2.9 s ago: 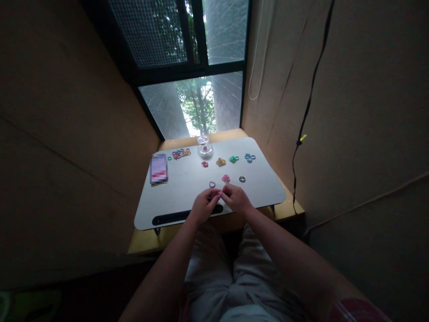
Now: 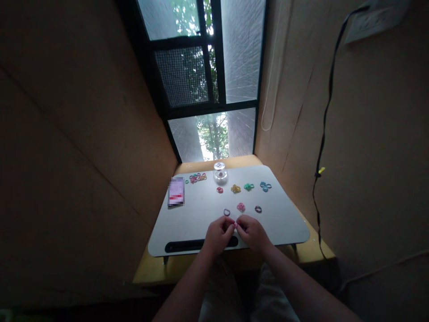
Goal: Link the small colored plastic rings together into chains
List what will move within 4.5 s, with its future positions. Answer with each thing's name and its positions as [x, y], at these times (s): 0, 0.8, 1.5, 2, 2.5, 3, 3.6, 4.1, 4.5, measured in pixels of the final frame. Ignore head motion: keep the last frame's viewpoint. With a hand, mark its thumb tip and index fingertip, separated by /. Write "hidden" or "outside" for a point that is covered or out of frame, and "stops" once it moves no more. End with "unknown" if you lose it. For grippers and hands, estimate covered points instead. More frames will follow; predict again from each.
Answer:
right hand: [238, 225]/[239, 231] [237, 224]/[236, 227] [237, 224]/[239, 228] [237, 223]/[239, 228] [237, 224]/[238, 229] [237, 225]/[238, 229] [238, 225]/[239, 228] [239, 225]/[239, 228] [237, 225]/[233, 218]

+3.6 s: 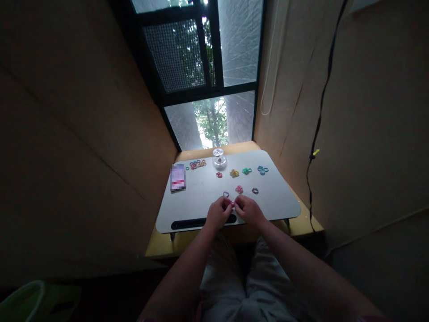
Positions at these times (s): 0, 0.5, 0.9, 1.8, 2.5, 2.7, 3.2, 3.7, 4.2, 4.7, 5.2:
right hand: [236, 205]/[237, 208] [236, 205]/[237, 207] [235, 204]/[232, 199] [234, 200]/[234, 203] [235, 204]/[236, 207] stops

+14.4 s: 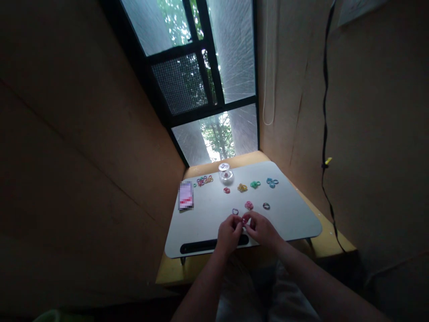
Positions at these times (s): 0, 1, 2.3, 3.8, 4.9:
pink ring: [243, 221] [240, 216] [248, 201] hidden hidden
green ring: [195, 185] [195, 185] [195, 185] hidden [241, 223]
left hand: [241, 223]/[243, 223] [240, 219]/[240, 220] [247, 200]/[244, 202] unknown
right hand: [247, 226]/[244, 221] [247, 225]/[252, 229] [249, 224]/[254, 229] [249, 225]/[253, 228] [248, 225]/[244, 224]

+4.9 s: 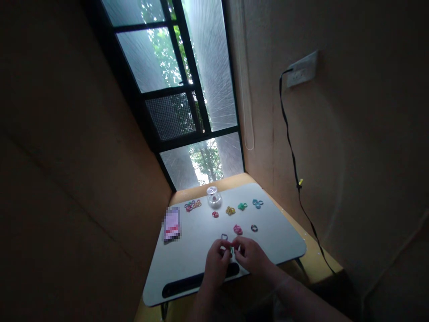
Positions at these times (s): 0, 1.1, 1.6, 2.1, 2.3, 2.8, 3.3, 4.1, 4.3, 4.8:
right hand: [238, 251]/[234, 251] [237, 252]/[241, 257] [237, 251]/[241, 257] [238, 248]/[240, 254] [238, 247]/[239, 252] stops

